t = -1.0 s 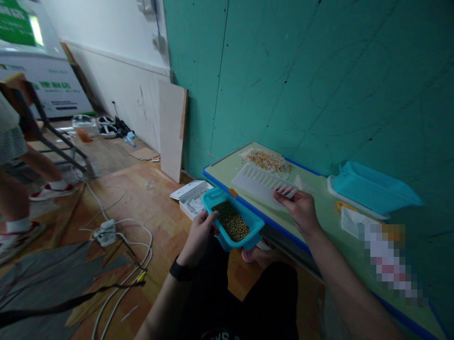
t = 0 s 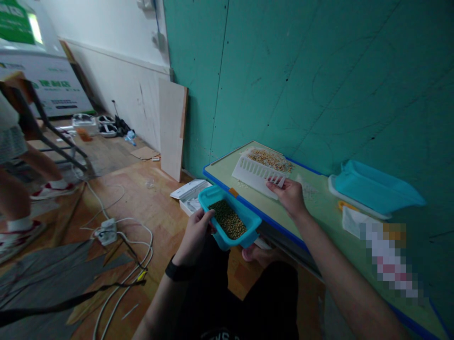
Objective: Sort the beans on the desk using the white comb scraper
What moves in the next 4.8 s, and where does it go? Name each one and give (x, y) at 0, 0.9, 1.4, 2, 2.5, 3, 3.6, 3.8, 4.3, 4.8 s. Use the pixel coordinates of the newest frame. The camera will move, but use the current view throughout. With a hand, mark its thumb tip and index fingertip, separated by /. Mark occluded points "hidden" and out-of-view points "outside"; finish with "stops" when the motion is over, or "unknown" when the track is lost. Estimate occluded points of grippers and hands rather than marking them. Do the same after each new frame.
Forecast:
white slotted comb scraper: (258, 177) (252, 188) (218, 176) (239, 166) (250, 168) (266, 168) (287, 167) (296, 168) (268, 162) (234, 178)
left hand: (217, 210)/(214, 215) (216, 207)/(212, 212) (222, 210)/(219, 215) (224, 213)/(221, 217) stops
right hand: (266, 183)/(267, 181) (261, 195)/(261, 194) (231, 192)/(226, 183) (232, 174)/(231, 175) (243, 174)/(240, 177) (261, 176)/(257, 179) (286, 183)/(282, 183) (295, 185)/(291, 184) (274, 181)/(270, 177) (245, 197)/(238, 188)

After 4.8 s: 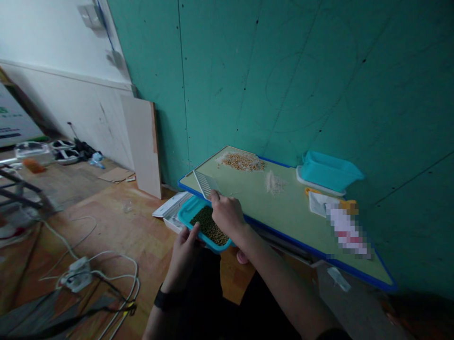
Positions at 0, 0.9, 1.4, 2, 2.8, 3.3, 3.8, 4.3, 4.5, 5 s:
white slotted comb scraper: (206, 186) (280, 182) (244, 154) (232, 156) (231, 158) (228, 158) stops
left hand: (201, 224)/(200, 226) (202, 224)/(202, 226) (202, 224)/(202, 229) (196, 225)/(196, 235) stops
right hand: (219, 202)/(213, 195) (285, 191)/(287, 194) (248, 160)/(250, 161) (237, 159)/(239, 160) (234, 161)/(236, 159) (233, 160)/(234, 158) (231, 161)/(234, 161) (233, 163)/(235, 161) (234, 161)/(237, 160) (230, 162)/(232, 161)

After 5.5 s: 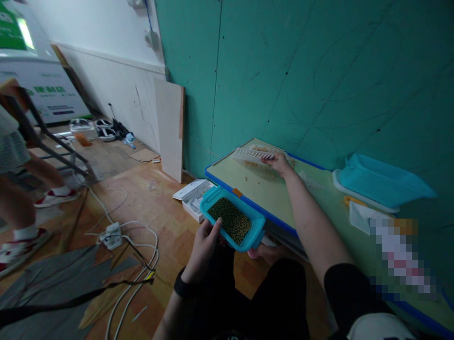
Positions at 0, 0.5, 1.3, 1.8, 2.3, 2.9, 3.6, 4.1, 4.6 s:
white slotted comb scraper: (253, 156) (254, 161) (253, 160) (245, 155) (238, 166) (296, 168) (290, 172) (291, 171) (286, 177)
right hand: (258, 160)/(260, 159) (262, 167)/(263, 163) (260, 162)/(261, 158) (250, 165)/(249, 163) (248, 181)/(245, 178) (301, 178)/(301, 181) (294, 180)/(295, 184) (298, 181)/(299, 184) (294, 184)/(295, 187)

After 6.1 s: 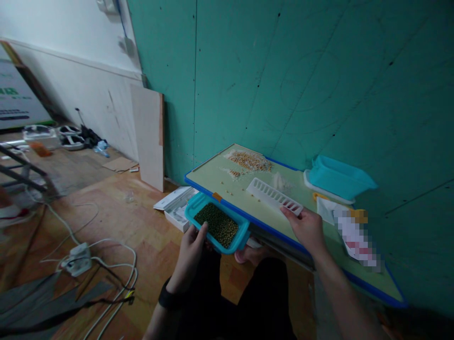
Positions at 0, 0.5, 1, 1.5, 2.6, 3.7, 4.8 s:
white slotted comb scraper: (274, 197) (255, 212) (260, 189) (244, 192) (245, 164) (242, 168) (240, 170)
left hand: (209, 224)/(208, 229) (212, 224)/(210, 230) (202, 220)/(201, 226) (199, 215)/(197, 222) (204, 218)/(202, 226) (208, 222)/(205, 229) (207, 222)/(206, 227)
right hand: (283, 207)/(283, 209) (268, 226)/(261, 222) (267, 197)/(269, 198) (253, 201)/(252, 198) (251, 169)/(252, 169) (248, 173)/(248, 170) (244, 174)/(246, 171)

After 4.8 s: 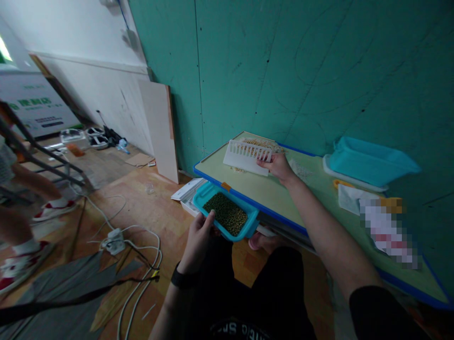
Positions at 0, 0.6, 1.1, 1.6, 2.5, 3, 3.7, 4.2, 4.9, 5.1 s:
white slotted comb scraper: (248, 158) (243, 161) (241, 164) (242, 166) (266, 178) (265, 196) (250, 186) (209, 179) (217, 156) (224, 162)
right hand: (253, 162)/(256, 159) (251, 166)/(253, 163) (250, 167)/(252, 165) (251, 170)/(253, 168) (276, 185)/(278, 183) (275, 204)/(274, 203) (260, 194)/(260, 194) (229, 191)/(220, 182) (220, 166)/(220, 165) (226, 174)/(225, 174)

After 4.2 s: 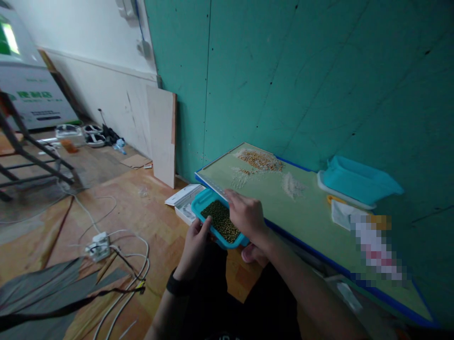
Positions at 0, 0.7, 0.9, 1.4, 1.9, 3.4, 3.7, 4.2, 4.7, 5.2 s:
white slotted comb scraper: (212, 187) (220, 165) (227, 171) (236, 179) (245, 179) (273, 160) (258, 158) (253, 161) (249, 163) (247, 163)
right hand: (231, 200)/(222, 191) (222, 175)/(222, 174) (229, 183)/(227, 182) (239, 192)/(237, 191) (246, 191)/(244, 191) (276, 169)/(278, 170) (263, 163)/(265, 163) (259, 165)/(260, 165) (256, 167)/(258, 166) (254, 168)/(255, 167)

